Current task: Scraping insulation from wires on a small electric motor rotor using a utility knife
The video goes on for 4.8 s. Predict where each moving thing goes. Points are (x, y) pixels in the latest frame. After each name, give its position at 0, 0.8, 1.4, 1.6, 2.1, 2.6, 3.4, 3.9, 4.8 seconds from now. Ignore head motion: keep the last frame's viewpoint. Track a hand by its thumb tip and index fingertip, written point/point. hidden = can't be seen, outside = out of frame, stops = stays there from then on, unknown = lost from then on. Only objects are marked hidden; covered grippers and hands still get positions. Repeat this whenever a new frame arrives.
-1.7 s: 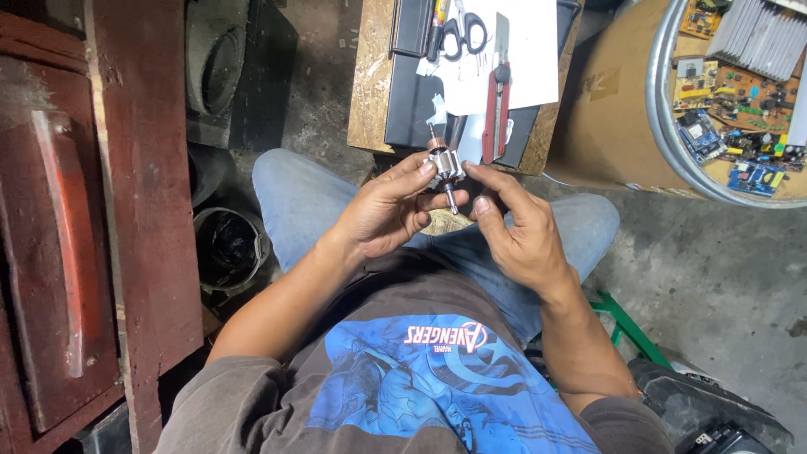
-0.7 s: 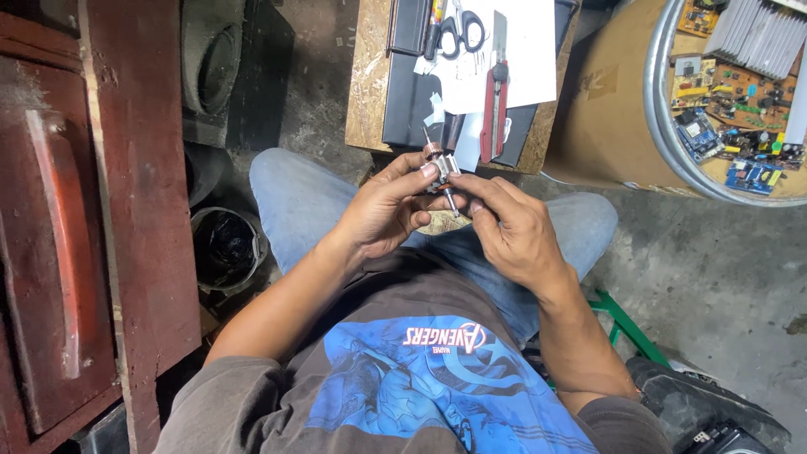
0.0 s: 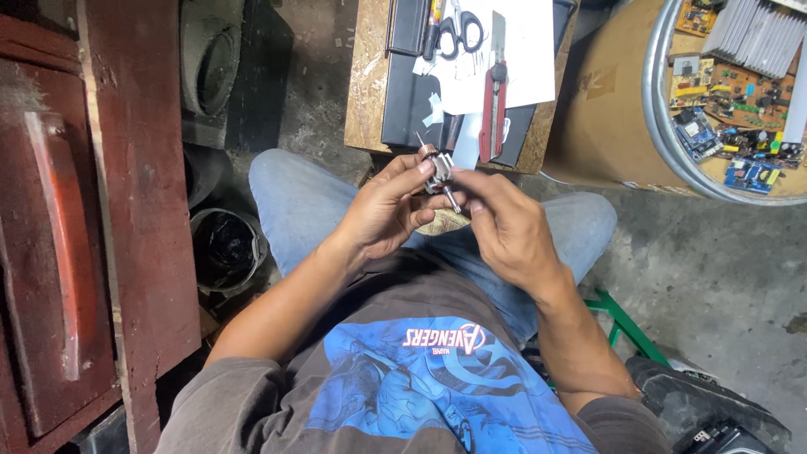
small electric motor rotor with copper windings: (439, 174) (430, 154) (431, 155) (435, 160) (445, 184) (446, 195) stops
left hand: (424, 161)/(427, 160) (408, 149)/(417, 152) (409, 149)/(421, 152) (416, 153)/(424, 155) (433, 165)/(441, 179) (434, 155)/(451, 203) (433, 155)/(449, 205) (433, 154)/(448, 203) (444, 173)/(450, 190)
right hand: (478, 203)/(454, 176) (426, 242)/(423, 221) (448, 243)/(429, 227) (459, 240)/(440, 229) (472, 178)/(466, 169) (465, 128)/(460, 129) (462, 135)/(457, 134) (459, 147)/(456, 146) (466, 159)/(462, 158)

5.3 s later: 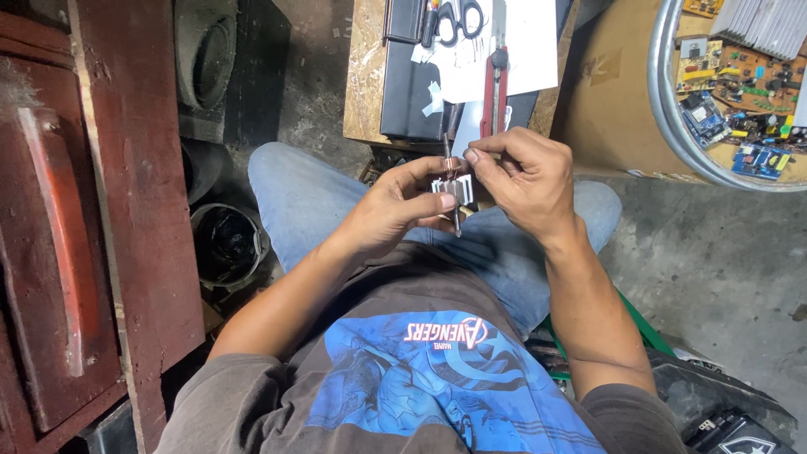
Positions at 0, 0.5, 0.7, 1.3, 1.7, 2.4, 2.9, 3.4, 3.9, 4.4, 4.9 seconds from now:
small electric motor rotor with copper windings: (453, 189) (454, 190) (452, 191) (452, 191) (455, 192) (454, 198) (453, 199) stops
left hand: (454, 200)/(461, 167) (458, 213)/(458, 161) (455, 214)/(457, 167) (455, 213)/(457, 162) (447, 213)/(458, 160) (439, 213)/(462, 175) (437, 213)/(460, 162) (436, 218)/(462, 168) stops
right hand: (472, 151)/(470, 149) (475, 161)/(485, 161) (475, 163)/(485, 161) (481, 164)/(491, 167) (488, 171)/(504, 182) (485, 176)/(502, 189) (488, 175)/(505, 187) (488, 175)/(492, 142) (488, 162)/(487, 168) (506, 154)/(492, 143) (490, 200)/(497, 196)

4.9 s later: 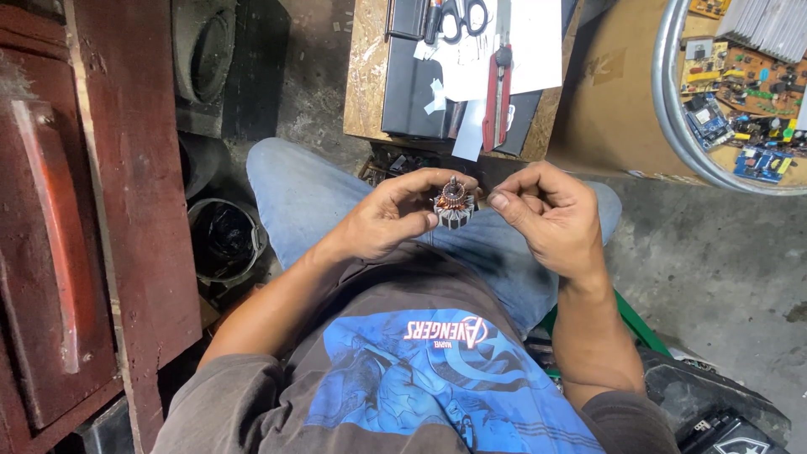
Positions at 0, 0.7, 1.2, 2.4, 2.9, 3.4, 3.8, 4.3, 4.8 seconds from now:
small electric motor rotor with copper windings: (453, 206) (450, 210) (449, 206) (449, 174) stops
left hand: (438, 221)/(464, 180) (434, 223)/(465, 192) (429, 218)/(463, 173) (425, 166)/(453, 169) (420, 164)/(451, 169) (418, 171)/(450, 166) (417, 174)/(455, 160) (416, 177)/(466, 156) (418, 176)/(466, 154)
right hand: (492, 201)/(499, 196) (491, 194)/(496, 194) (491, 182)/(497, 185) (483, 164)/(489, 165) (486, 165)/(491, 166) (487, 170)/(491, 174) (487, 177)/(490, 180) (485, 182)/(489, 184) (481, 190)/(484, 191)

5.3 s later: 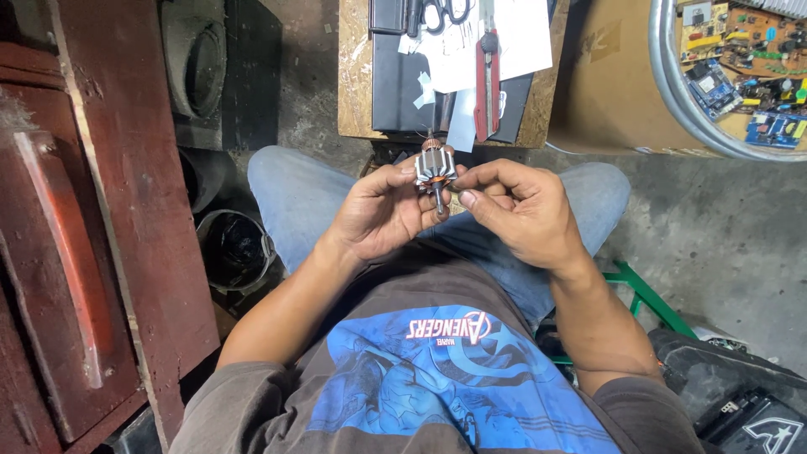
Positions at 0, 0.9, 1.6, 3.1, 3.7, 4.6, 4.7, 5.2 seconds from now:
small electric motor rotor with copper windings: (434, 168) (430, 186) (434, 190) (442, 192) (443, 191) (444, 196) stops
left hand: (409, 171)/(444, 147) (419, 164)/(437, 179) (426, 172)/(441, 184) (437, 188)/(442, 180) (437, 192)/(446, 177) (435, 198)/(447, 182) (435, 198)/(449, 180) (432, 202)/(451, 171)
right hand: (463, 200)/(462, 191) (451, 177)/(447, 176) (450, 162)/(455, 160) (449, 160)/(454, 159) (458, 161)/(464, 160) (462, 160)/(467, 161) (462, 160)/(468, 161) (466, 165)/(474, 165)

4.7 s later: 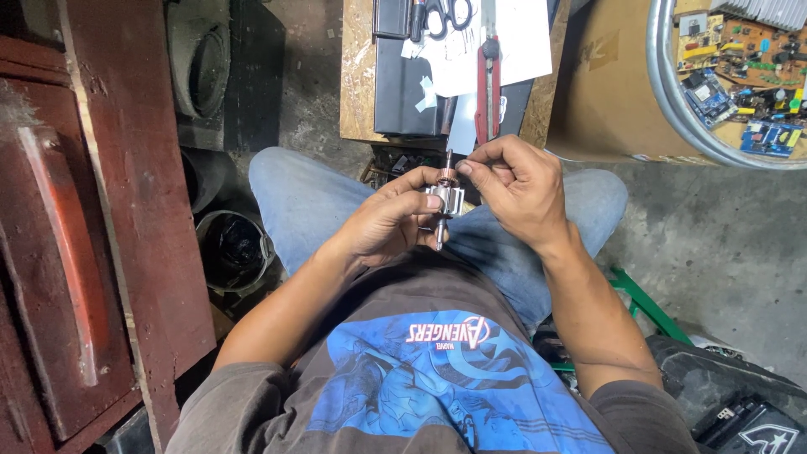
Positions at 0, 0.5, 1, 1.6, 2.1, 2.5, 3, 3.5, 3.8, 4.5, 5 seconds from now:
small electric motor rotor with copper windings: (445, 198) (445, 201) (446, 205) (442, 199) (444, 198) (438, 192) (432, 171) stops
left hand: (436, 200)/(450, 182) (433, 204)/(453, 173) (440, 214)/(453, 184) (434, 212)/(448, 176) (428, 212)/(450, 166) (415, 200)/(453, 161) (407, 174)/(442, 156) stops
right hand: (464, 162)/(470, 164) (468, 168)/(476, 168) (468, 167)/(474, 168) (474, 168)/(482, 167) (479, 172)/(485, 170) (476, 171)/(479, 166) (467, 162)/(462, 160) (472, 167)/(470, 159) (475, 165)/(472, 156) (473, 168)/(470, 160) (472, 170)/(469, 162)

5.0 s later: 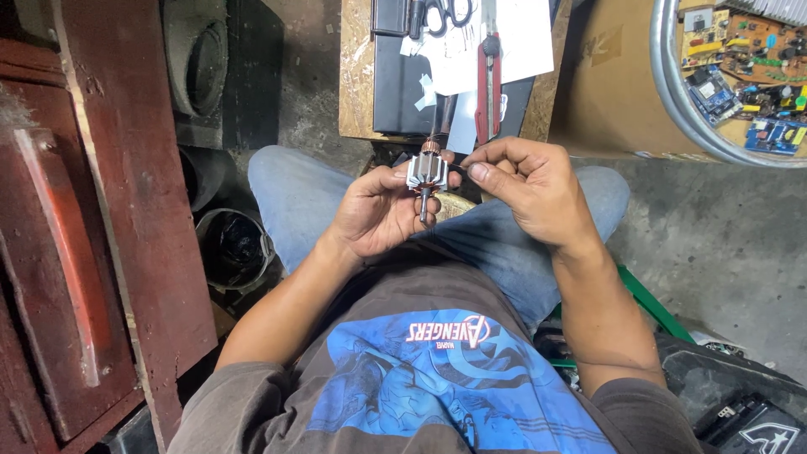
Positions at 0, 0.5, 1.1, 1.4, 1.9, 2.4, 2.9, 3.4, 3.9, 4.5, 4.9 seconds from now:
small electric motor rotor with copper windings: (427, 172) (428, 171) (430, 163) (431, 162) (426, 171) (428, 175) (434, 187) (438, 185) (438, 190) (435, 191) (429, 177)
left hand: (402, 174)/(441, 152) (402, 173)/(440, 153) (404, 170)/(434, 148) (408, 168)/(432, 151) (417, 164)/(422, 163) (425, 165)/(425, 167) (440, 192)/(435, 165) (433, 200)/(441, 151) (422, 202)/(439, 159) (419, 203)/(441, 156) (406, 187)/(440, 144)
right hand: (471, 170)/(468, 162) (466, 179)/(462, 169) (460, 197)/(457, 181) (460, 191)/(452, 184) (450, 178)/(445, 177) (448, 161)/(450, 162) (450, 161)/(455, 161) (465, 164)/(483, 167) (469, 172)/(487, 175) (469, 174)/(487, 178) (461, 178)/(474, 181)

